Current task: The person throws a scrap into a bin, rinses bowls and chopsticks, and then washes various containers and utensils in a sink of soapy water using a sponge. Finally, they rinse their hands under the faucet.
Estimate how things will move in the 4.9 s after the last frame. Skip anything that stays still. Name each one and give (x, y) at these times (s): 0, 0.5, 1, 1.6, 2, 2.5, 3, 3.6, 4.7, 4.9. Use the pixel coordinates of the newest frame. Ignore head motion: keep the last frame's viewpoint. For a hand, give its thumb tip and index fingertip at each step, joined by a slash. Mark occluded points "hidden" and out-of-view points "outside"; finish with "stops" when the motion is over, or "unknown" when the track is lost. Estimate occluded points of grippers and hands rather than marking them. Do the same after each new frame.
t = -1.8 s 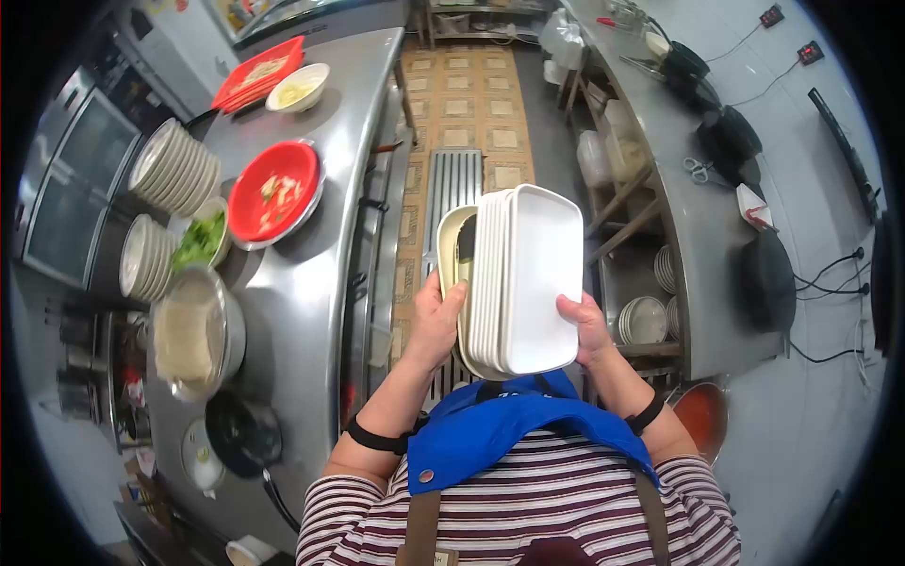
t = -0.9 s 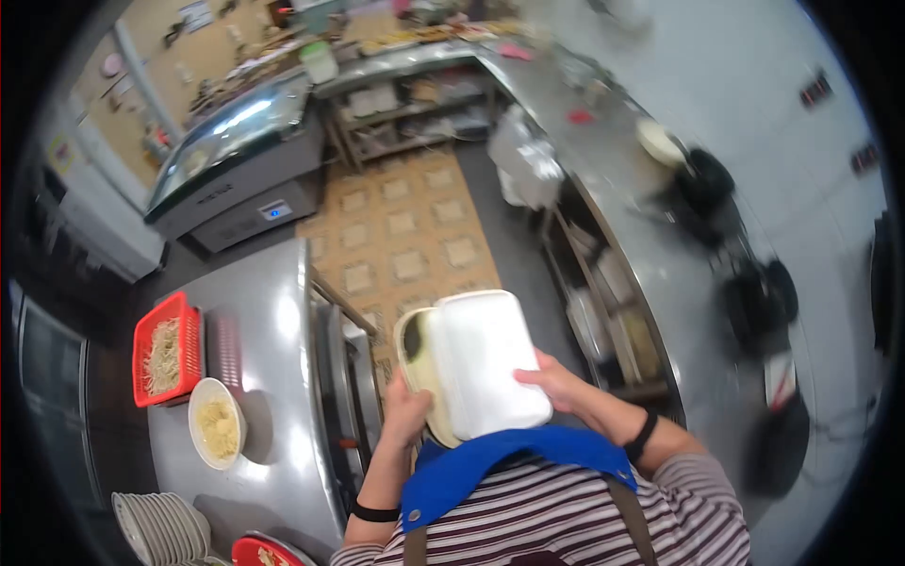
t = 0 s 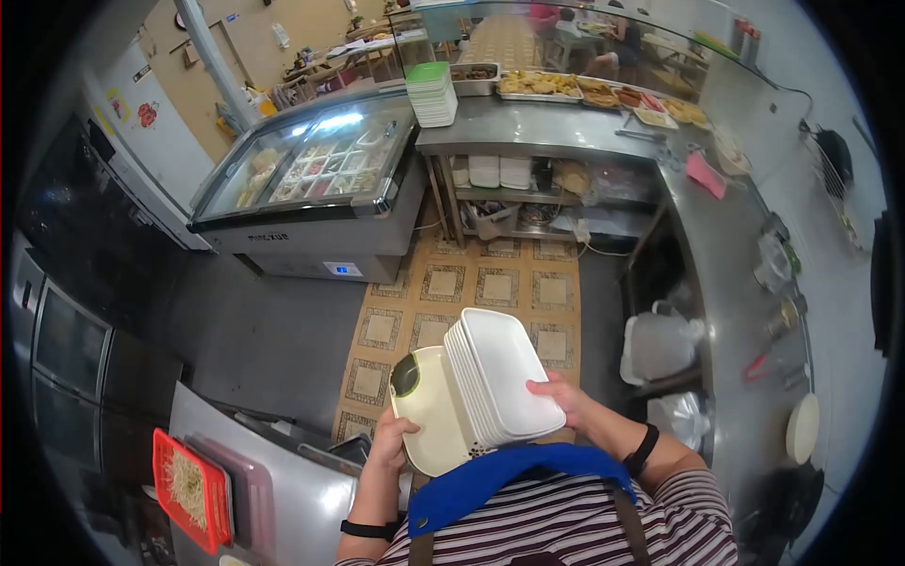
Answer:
stack of white rectangular trays: (502, 376) (481, 174) (433, 59) (423, 68) (427, 70) (427, 70) (427, 70) (427, 70) hidden hidden
cream plate with a dark green corner: (431, 410) (403, 217) (381, 158) (394, 144) (393, 157) (456, 186) (461, 166) hidden hidden hidden
left hand: (416, 426)/(423, 394) (380, 230)/(385, 216) (369, 164)/(365, 163) (381, 149)/(381, 148) (382, 165)/(383, 163) (404, 210)/(410, 218) (409, 330)/(411, 337) (411, 220)/(412, 226) (485, 236)/(487, 236) (544, 265)/(548, 263)
right hand: (530, 385)/(518, 373) (491, 166)/(487, 171) (438, 52)/(439, 52) (430, 59)/(436, 59) (417, 145)/(420, 159) (471, 190)/(469, 193) (467, 166)/(469, 165) (462, 183)/(463, 186) (545, 381)/(542, 387) (525, 426)/(519, 430)

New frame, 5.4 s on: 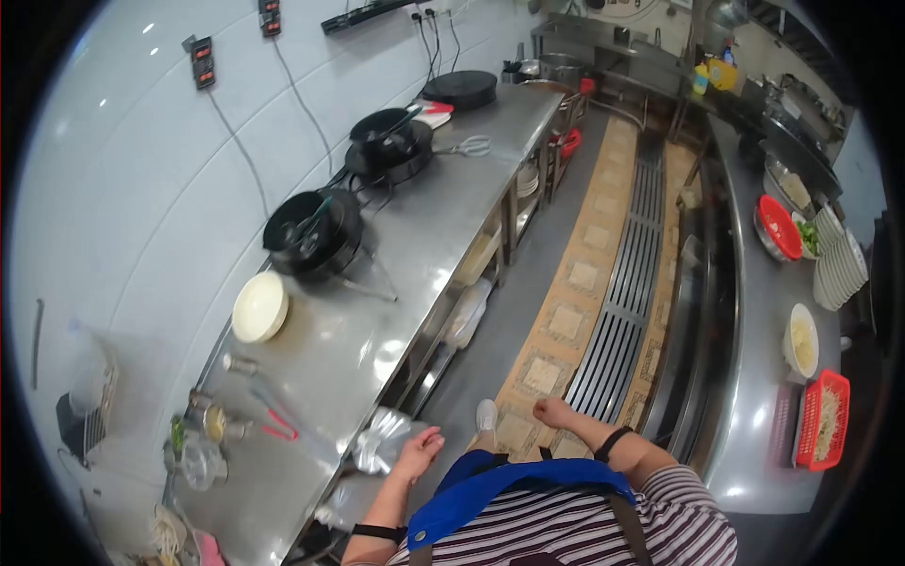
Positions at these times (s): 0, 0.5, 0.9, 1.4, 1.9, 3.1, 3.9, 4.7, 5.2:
white rectangular tray: (431, 115) (431, 115) (431, 115) (428, 109) (437, 106) (531, 65) (667, 70) (693, 66) (715, 72)
red-handled tongs: (434, 108) (434, 108) (434, 108) (434, 108) (443, 109) (509, 64) hidden hidden hidden
orange food scrap: hidden hidden (443, 76) (429, 84) (436, 74) (540, 38) (680, 56) (698, 50) (715, 53)
left hand: (442, 441)/(440, 429) (531, 216)/(534, 216) (506, 134)/(503, 138) (429, 120)/(430, 128) (449, 118)/(440, 125) (537, 77)/(523, 78) (660, 70)/(659, 74) (691, 69)/(689, 68) (715, 73)/(714, 77)
right hand: (537, 414)/(539, 413) (619, 347)/(621, 352) (622, 204)/(624, 209) (509, 108)/(509, 112) (454, 113)/(457, 117) (545, 69)/(537, 79) (671, 77)/(669, 79) (696, 72)/(696, 76) (719, 78)/(720, 80)

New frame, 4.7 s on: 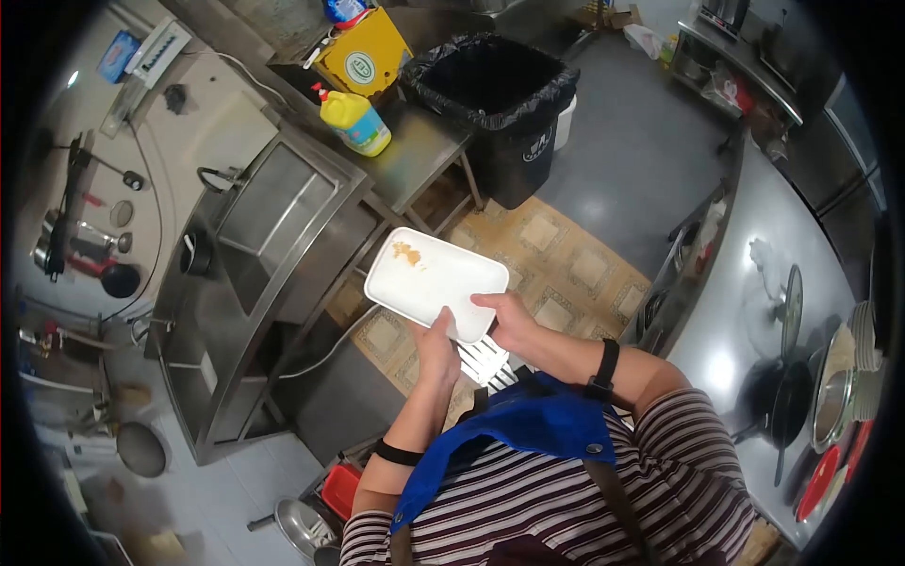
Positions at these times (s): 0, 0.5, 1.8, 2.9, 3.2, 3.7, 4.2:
white rectangular tray: (436, 284) (424, 107) (486, 90) (226, 287) (199, 343) (177, 380) (217, 391)
white rectangular tray: hidden hidden hidden (241, 300) (212, 355) (180, 376) (219, 395)
orange food scrap: (407, 253) (380, 65) hidden hidden hidden hidden hidden
left hand: (450, 313)/(428, 294) (439, 125)/(435, 129) (466, 94)/(468, 102) (267, 329)/(271, 324) (229, 375)/(235, 374) (183, 388)/(187, 387) (213, 398)/(215, 400)
right hand: (475, 299)/(469, 286) (461, 123)/(460, 118) (497, 94)/(496, 90) (232, 264)/(232, 266) (199, 330)/(200, 330) (171, 369)/(177, 370) (201, 333)/(198, 330)

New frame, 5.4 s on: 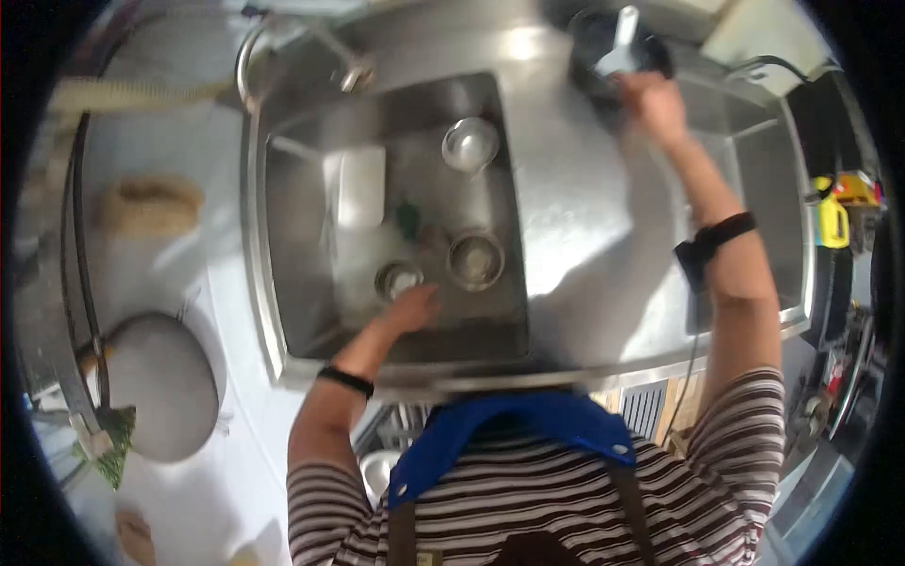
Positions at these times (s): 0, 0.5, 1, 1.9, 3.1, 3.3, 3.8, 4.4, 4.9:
white rectangular tray: (361, 187) (361, 187) (361, 187) (367, 186) (418, 224) (404, 224) (387, 207) (381, 218) (394, 203)
green scouring sponge: (409, 219) (409, 219) (409, 219) (434, 207) (386, 218) (423, 181) (409, 212) (375, 232) (416, 220)
small steel bowl: (475, 260) (473, 260) (365, 251) (358, 225) stops
left hand: (436, 308)/(433, 287) (465, 286)/(479, 271) (372, 240)/(369, 249) (349, 218)/(350, 221) (371, 206)/(386, 204) (367, 207)/(380, 199) (353, 189)/(364, 184) (341, 203)/(356, 200) (369, 212)/(388, 218)
right hand: (628, 94)/(621, 77) (434, 150)/(431, 132) (452, 267)/(455, 268) (431, 213)/(433, 204) (393, 223)/(390, 207) (431, 197)/(425, 183) (411, 224)/(406, 214) (378, 257)/(372, 241) (409, 200)/(416, 185)

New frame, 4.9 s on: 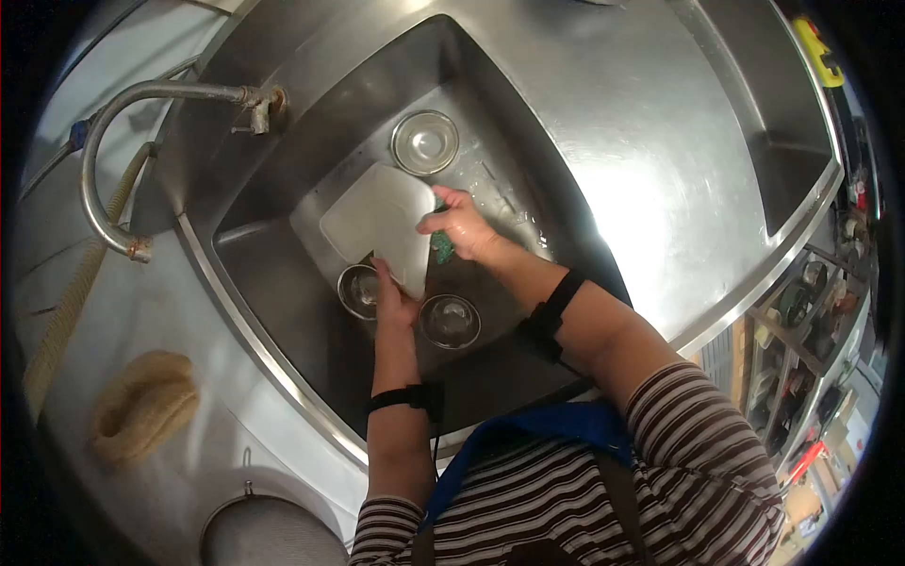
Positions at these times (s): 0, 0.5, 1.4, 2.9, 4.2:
white rectangular tray: (396, 229) (368, 261) (421, 272) (673, 126) (673, 126)
green scouring sponge: (443, 246) (451, 226) (420, 197) (495, 200) hidden
left hand: (375, 258)/(399, 249) (340, 283)/(342, 265) (407, 301)/(398, 275) (422, 258)/(408, 257) (480, 247)/(480, 223)
right hand: (420, 225)/(418, 202) (453, 231)/(456, 217) (430, 206)/(424, 204) (502, 203)/(502, 196) (474, 235)/(478, 219)

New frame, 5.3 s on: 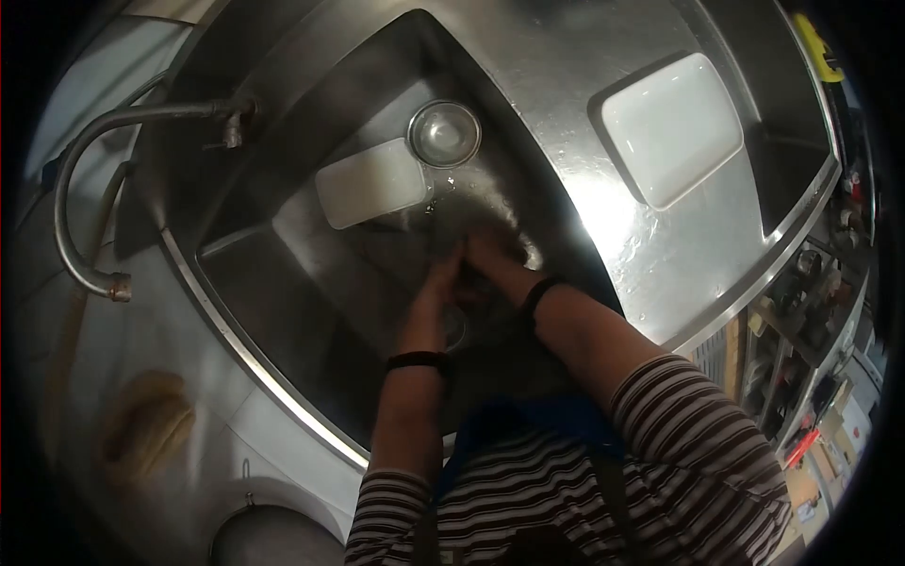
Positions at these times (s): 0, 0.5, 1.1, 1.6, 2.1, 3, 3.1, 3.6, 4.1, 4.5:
green scouring sponge: hidden hidden hidden (440, 230) (427, 247) (439, 247) (426, 248) (445, 225) (446, 215) (416, 208)
small steel bowl: hidden (490, 224) (449, 226) (443, 253) (431, 227) (418, 224) (417, 222) (379, 226) (409, 271) (437, 261)
left hand: (457, 243)/(471, 248) (450, 230)/(464, 228) (435, 250)/(420, 240) (450, 266)/(440, 245) (422, 246)/(438, 237) (419, 239)/(410, 232) (410, 237)/(406, 233) (422, 234)/(413, 229) (398, 283)/(393, 263) (423, 255)/(422, 236)
right hand: (462, 248)/(464, 240) (472, 222)/(474, 218) (454, 249)/(457, 242) (450, 227)/(443, 216) (434, 255)/(422, 244) (444, 242)/(435, 229) (436, 246)/(425, 234) (447, 231)/(442, 218) (430, 203)/(421, 210) (422, 227)/(425, 202)

